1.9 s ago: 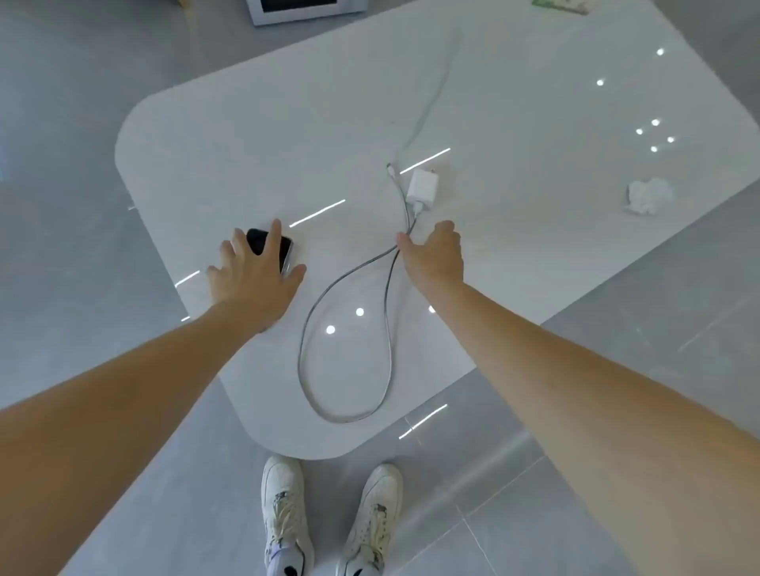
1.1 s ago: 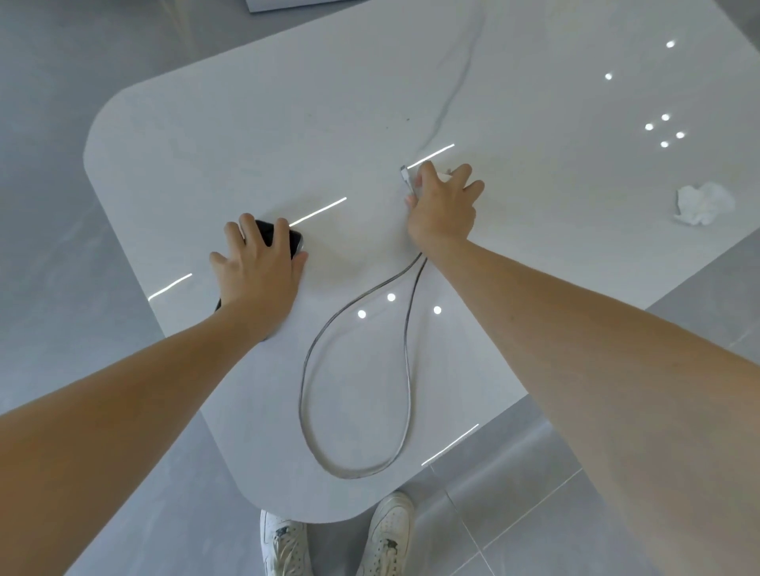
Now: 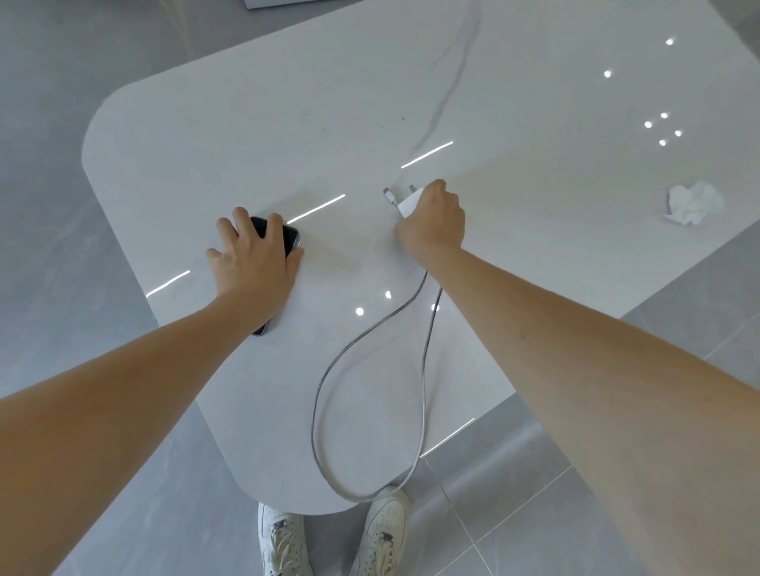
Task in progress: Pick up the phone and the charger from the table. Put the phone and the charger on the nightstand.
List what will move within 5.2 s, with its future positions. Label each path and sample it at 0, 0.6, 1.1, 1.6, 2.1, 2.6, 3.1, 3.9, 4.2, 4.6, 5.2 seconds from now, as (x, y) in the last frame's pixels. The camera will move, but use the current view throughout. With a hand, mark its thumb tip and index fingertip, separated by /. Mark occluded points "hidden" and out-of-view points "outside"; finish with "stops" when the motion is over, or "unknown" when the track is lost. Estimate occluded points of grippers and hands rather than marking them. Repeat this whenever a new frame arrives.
black smartphone: (268, 268) (248, 288) (152, 336) hidden hidden hidden hidden hidden hidden outside outside
white charger plug: (413, 204) (367, 231) (295, 252) hidden hidden hidden hidden hidden hidden hidden hidden
white charging cable: (373, 398) (385, 420) (346, 471) hidden hidden hidden hidden hidden hidden outside outside
left hand: (292, 251)/(266, 235) (280, 253)/(263, 233) (197, 268)/(164, 244) unknown
right hand: (401, 217)/(428, 201) (349, 250)/(374, 234) (258, 283)/(293, 258) unknown

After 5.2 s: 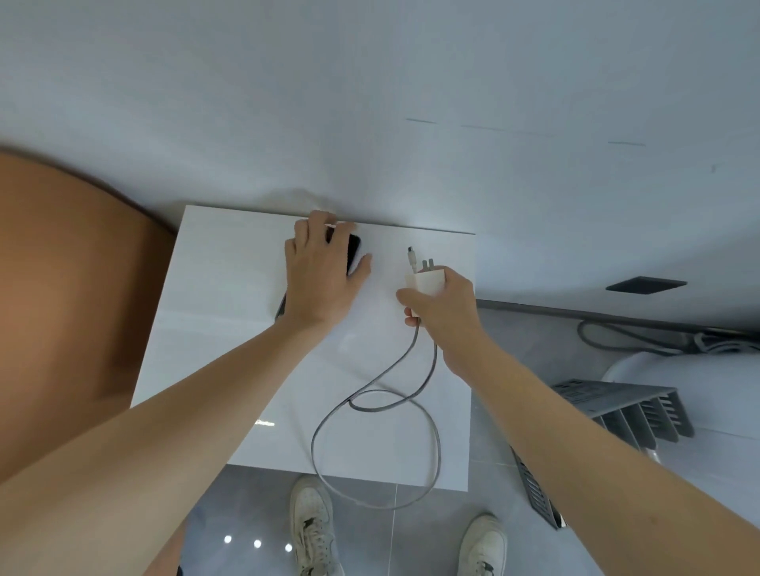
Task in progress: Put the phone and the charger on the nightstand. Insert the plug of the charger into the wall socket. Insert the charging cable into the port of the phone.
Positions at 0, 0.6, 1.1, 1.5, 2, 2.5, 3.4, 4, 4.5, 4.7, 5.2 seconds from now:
white charger plug: (427, 283) (447, 297) (604, 349) (653, 369) (656, 320) (644, 302) (648, 295) (647, 293) (650, 332) stops
white charging cable: (380, 413) (378, 415) (454, 440) (469, 505) (522, 366) (503, 391) (512, 378) (516, 376) (529, 397) (534, 407) (515, 440)
left hand: (362, 254)/(346, 238) (392, 258)/(398, 270) (415, 301)/(416, 311) (538, 315)/(532, 327) (588, 302)/(578, 310) (578, 305)/(567, 310) (582, 302)/(572, 309) (585, 300)/(572, 306) (575, 305)/(564, 309) (565, 311)/(554, 318) (492, 295)/(479, 304)
right hand: (402, 298)/(410, 285) (415, 305)/(426, 297) (591, 332)/(593, 339) (627, 363)/(657, 359) (637, 319)/(655, 321) (630, 300)/(646, 302) (633, 292)/(649, 296) (627, 290)/(650, 293) (606, 320)/(604, 319) (566, 335)/(553, 331) (516, 346)/(509, 351)

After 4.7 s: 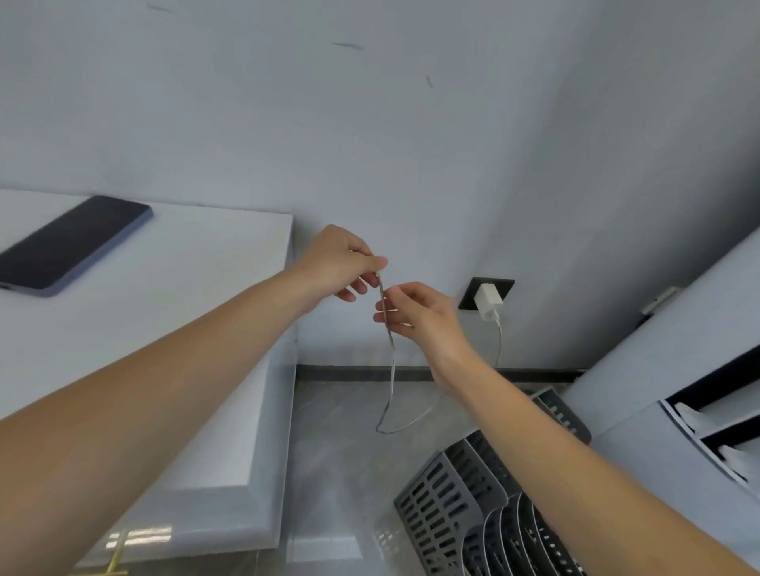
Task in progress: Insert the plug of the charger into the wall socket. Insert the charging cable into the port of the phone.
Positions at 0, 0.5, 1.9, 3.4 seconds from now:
black smartphone: (74, 243) (74, 243) (190, 225) (201, 245)
white charging cable: (388, 404) (358, 436) (306, 478) (334, 486)
left hand: (384, 260)/(377, 273) (282, 213)/(278, 238) (192, 187)/(195, 214) (229, 230)/(183, 214)
right hand: (395, 292)/(386, 298) (329, 287)/(325, 298) (203, 272)/(219, 306) (221, 290)/(240, 309)

